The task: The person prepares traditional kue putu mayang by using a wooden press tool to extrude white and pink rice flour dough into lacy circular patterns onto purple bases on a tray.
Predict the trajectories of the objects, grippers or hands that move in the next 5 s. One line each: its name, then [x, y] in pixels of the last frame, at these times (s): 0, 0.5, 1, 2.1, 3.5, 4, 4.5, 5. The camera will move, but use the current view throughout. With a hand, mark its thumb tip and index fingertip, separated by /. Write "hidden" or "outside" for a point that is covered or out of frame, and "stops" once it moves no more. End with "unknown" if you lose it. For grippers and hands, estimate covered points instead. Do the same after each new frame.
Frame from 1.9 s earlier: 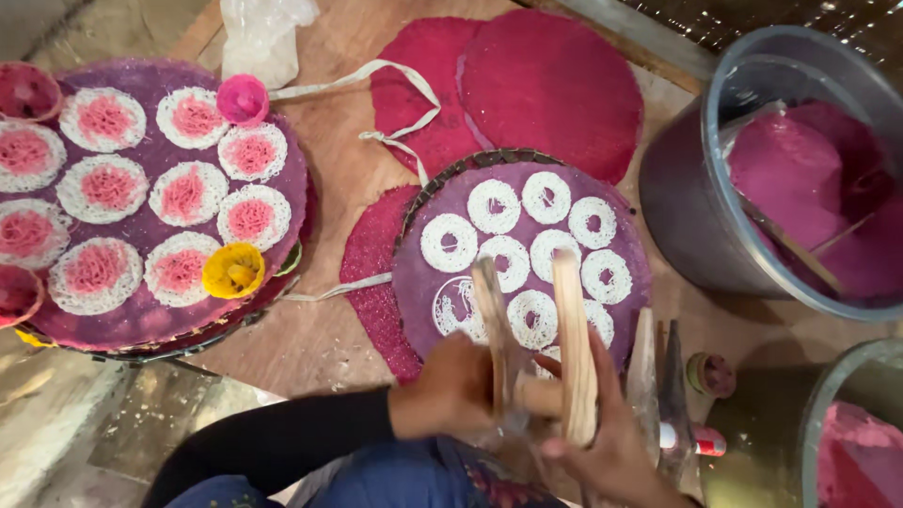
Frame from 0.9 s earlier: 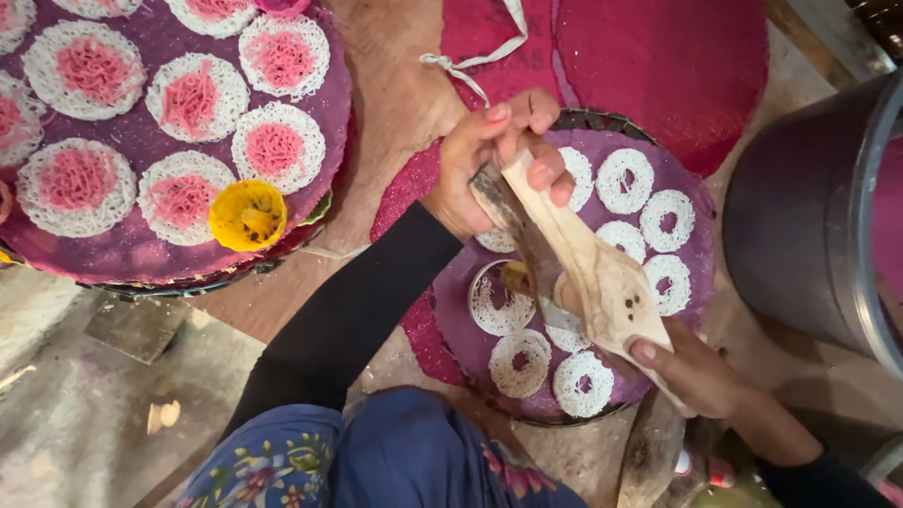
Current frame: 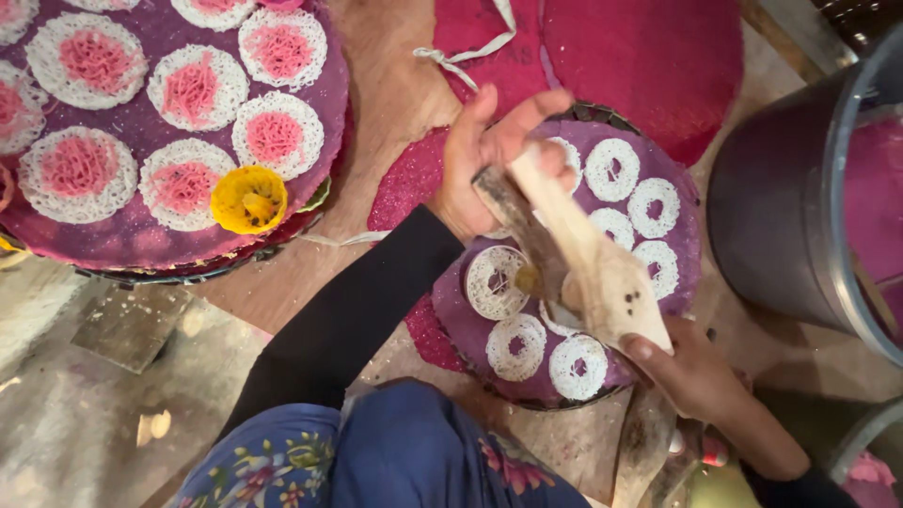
pale wooden press with brass nozzle: [578, 275] [590, 231] [455, 162] outside [494, 62] stops
wooden press handle with white plunger: [645, 444] [645, 444] [645, 444] [678, 442] [560, 272] [557, 270] [591, 295] [602, 281]
dark wooden press barrel with red nozzle: [689, 452] [689, 452] [689, 452] [717, 467] [519, 280] [517, 281] [545, 297] [552, 274]
thin white ring mold: [498, 281] [498, 281] [512, 297] [554, 443] stops
left hand: [477, 93]/[559, 102] [576, 267]/[571, 226] [492, 210]/[469, 150] [519, 16]/[516, 3] [435, 115]/[461, 155] [419, 123]/[441, 158] [464, 113]/[496, 175] [477, 85]/[503, 144]
right hand: [628, 339]/[632, 358] [554, 327]/[563, 267] [488, 318]/[520, 241] [590, 478]/[663, 463] [613, 288]/[578, 313] [610, 283]/[590, 321] [656, 323]/[623, 314] [657, 302]/[627, 291]

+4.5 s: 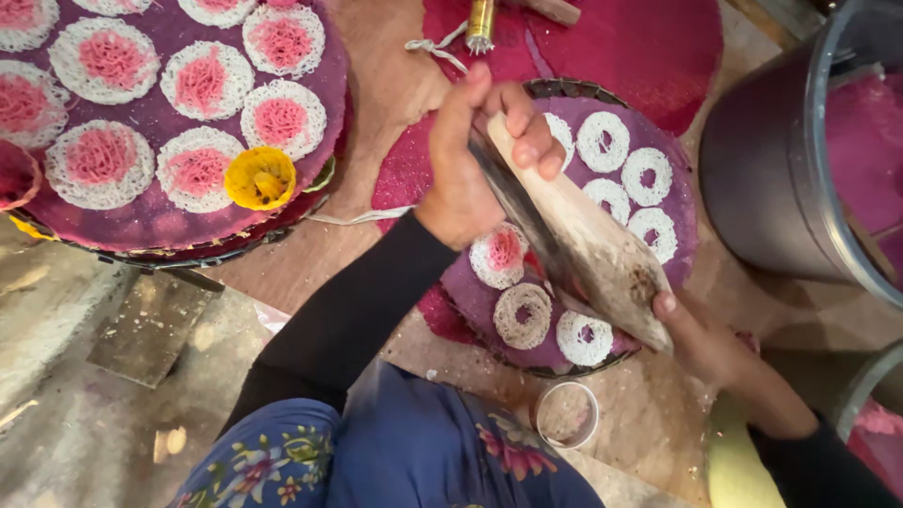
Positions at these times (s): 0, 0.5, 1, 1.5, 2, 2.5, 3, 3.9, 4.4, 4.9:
wooden press handle with white plunger: [600, 254] [609, 230] [608, 294] [563, 299] [639, 280] [618, 273] [633, 238] [593, 177] [571, 188] [755, 316]
dark wooden press barrel with red nozzle: [553, 261] [567, 239] [568, 312] [533, 321] [597, 289] [603, 288] [618, 249] [577, 171] [594, 203] [765, 415]
left hand: [472, 69]/[504, 130] [485, 37]/[512, 97] [493, 118]/[510, 168] [454, 158]/[469, 195] [520, 108]/[541, 165] [538, 128]/[543, 167] [525, 69]/[544, 125] [484, 18]/[507, 71] [635, 257]/[676, 161] [625, 299]/[648, 270]
right hand: [662, 293]/[628, 290] [663, 268]/[632, 264] [666, 322]/[617, 330] [619, 323]/[602, 369] [691, 317]/[645, 317] [664, 304]/[644, 337] [678, 274]/[659, 276] [639, 208]/[645, 249] [691, 233]/[674, 228] [819, 217]/[874, 175]

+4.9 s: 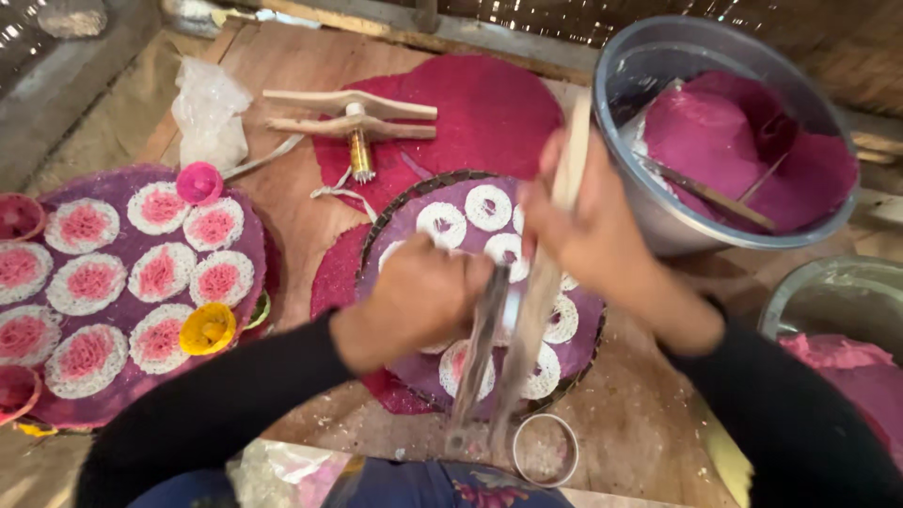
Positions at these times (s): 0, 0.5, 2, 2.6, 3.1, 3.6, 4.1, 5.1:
wooden press handle with white plunger: [543, 275] [736, 319] [709, 288] [679, 273] [623, 239] [524, 205] [521, 214] [536, 381]
dark wooden press barrel with red nozzle: [484, 332] [470, 370] [718, 398] [687, 369] [663, 344] [558, 285] [557, 300] [421, 265]
wooden spatula for pink dough: hidden hidden [900, 432] outside outside [686, 364] [646, 364] [840, 458]
left hand: [484, 308]/[481, 280] [485, 415]/[495, 368] [705, 372]/[723, 334] [707, 314]/[705, 294] [665, 308]/[689, 289] [580, 244]/[526, 203] [577, 238]/[529, 211] [510, 249]/[497, 219]
right hand: [518, 199]/[532, 163] [872, 234]/[849, 249] [830, 396]/[828, 402] outside [768, 415]/[768, 387] [688, 388]/[698, 365] [644, 368]/[646, 351] [525, 361]/[505, 347]

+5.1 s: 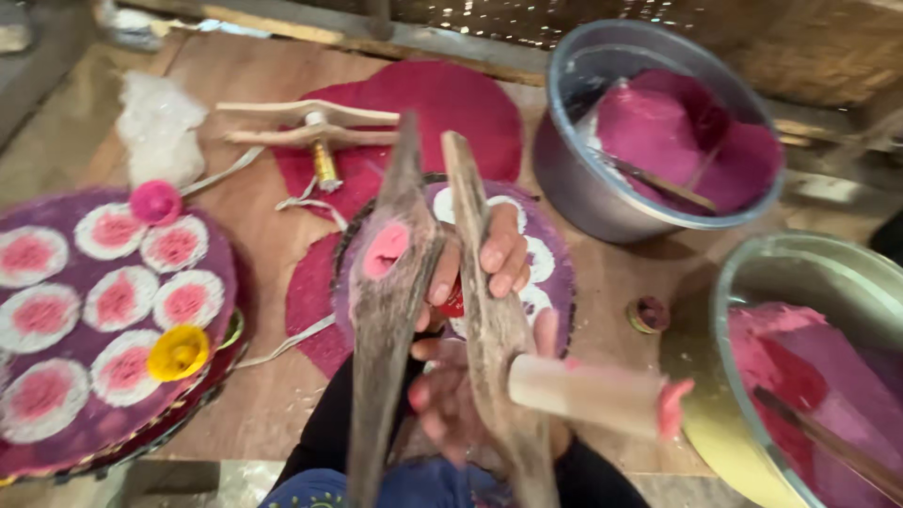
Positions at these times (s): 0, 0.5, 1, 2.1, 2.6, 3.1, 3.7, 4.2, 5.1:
wooden press handle with white plunger: [511, 370] [574, 307] [557, 347] [704, 329] [681, 282] [622, 171] [487, 305] [489, 341] [465, 319]
dark wooden press barrel with red nozzle: [389, 268] [408, 326] [431, 355] [630, 326] [616, 285] [578, 182] [444, 329] [460, 366] [429, 343]
round woven tray with purple liner: [459, 289] [459, 289] [459, 289] [451, 302] [447, 298] [459, 299] [454, 313] stops
left hand: [475, 245]/[460, 217] [439, 348]/[434, 315] [453, 386]/[449, 350] [376, 203]/[362, 187] [338, 215]/[331, 223] [331, 345]/[320, 342] [294, 234]/[346, 165] [333, 288]/[369, 298] [276, 266]/[317, 293]
right hand: [499, 353]/[479, 341] [588, 325]/[541, 306] [543, 383]/[558, 301] [618, 403]/[585, 378] [602, 352]/[582, 336] [584, 248]/[578, 227] [580, 380]/[538, 348] [561, 367]/[555, 393] [544, 339]/[537, 335]

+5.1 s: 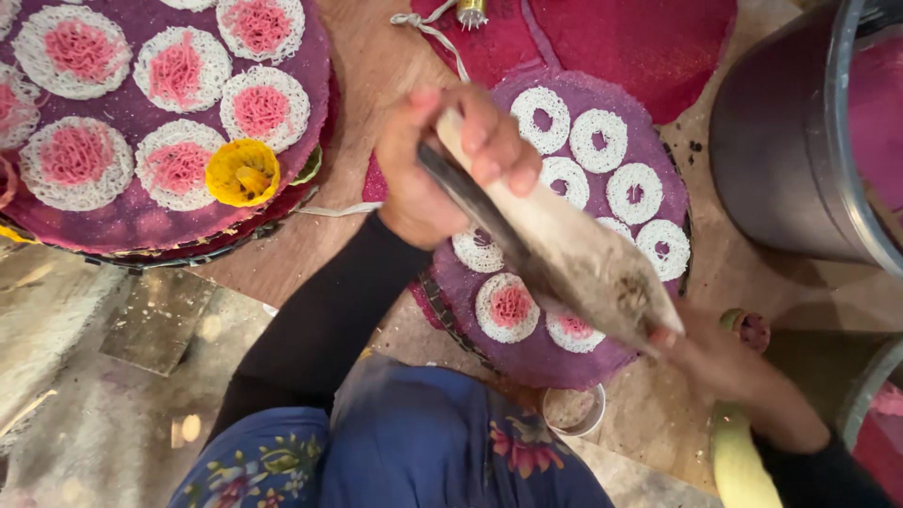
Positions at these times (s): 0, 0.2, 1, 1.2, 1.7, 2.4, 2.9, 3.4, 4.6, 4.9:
wooden press handle with white plunger: [590, 268] [566, 235] [526, 209] [574, 222] [819, 404] [902, 295] [859, 178] [567, 230] [589, 203] [596, 192]
dark wooden press barrel with red nozzle: [533, 271] [519, 257] [483, 230] [506, 234] [751, 360] [825, 267] [768, 175] [518, 258] [546, 225] [557, 214]
round woven tray with purple liner: [553, 229] [553, 229] [553, 229] [553, 229] [566, 243] stops
left hand: [420, 96]/[452, 158] [392, 62]/[425, 117] [338, 43]/[386, 106] outside/[427, 82] [493, 103]/[480, 95] [424, 183]/[420, 188] [507, 219]/[472, 109] [334, 88]/[466, 115] [401, 44]/[478, 106] [459, 55]/[503, 102]
right hand: [652, 328]/[629, 307] [636, 277]/[610, 293] [581, 261]/[587, 249] [623, 315]/[613, 242] [673, 417]/[689, 386] [754, 331]/[740, 309] [730, 283]/[740, 233] [631, 278]/[592, 302] [658, 237]/[632, 258] [648, 221]/[645, 257]

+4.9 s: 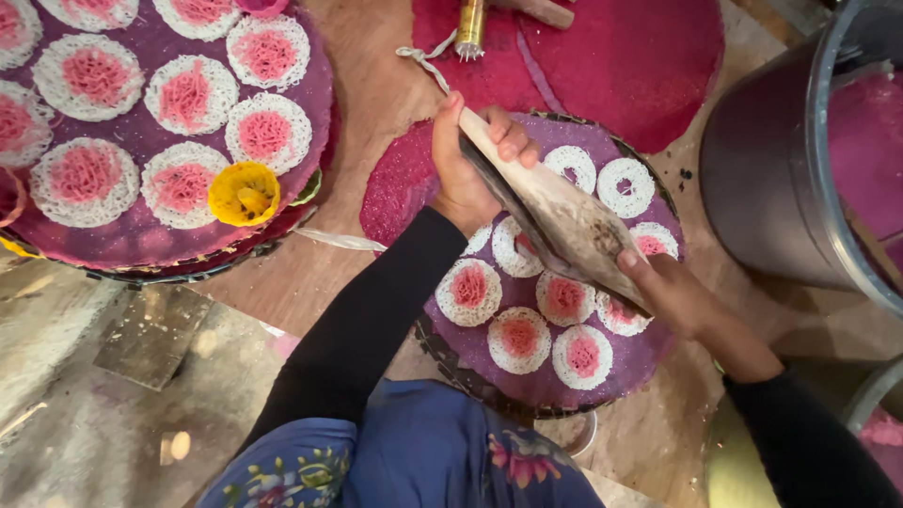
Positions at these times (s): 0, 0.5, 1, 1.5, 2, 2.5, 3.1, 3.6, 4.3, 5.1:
wooden press handle with white plunger: [576, 223] [560, 214] [507, 207] [484, 191] [487, 201] [699, 291] [887, 479] [749, 374] [833, 382] outside
dark wooden press barrel with red nozzle: [539, 243] [528, 234] [471, 231] [452, 213] [448, 230] [582, 307] [515, 354] outside [799, 497] outside
left hand: [446, 91]/[487, 136] [436, 84]/[479, 131] [330, 78]/[396, 128] [311, 87]/[374, 128] [484, 274]/[512, 153] [577, 298]/[581, 251] [492, 397]/[539, 348] [654, 450]/[692, 465] [772, 455]/[819, 422] [839, 479]/outside
right hand: [626, 252]/[625, 286] [614, 249]/[619, 285] [564, 226]/[569, 267] [545, 214]/[563, 247] [588, 243]/[576, 246] [762, 173]/[804, 117] [760, 294]/[804, 279] outside outside outside

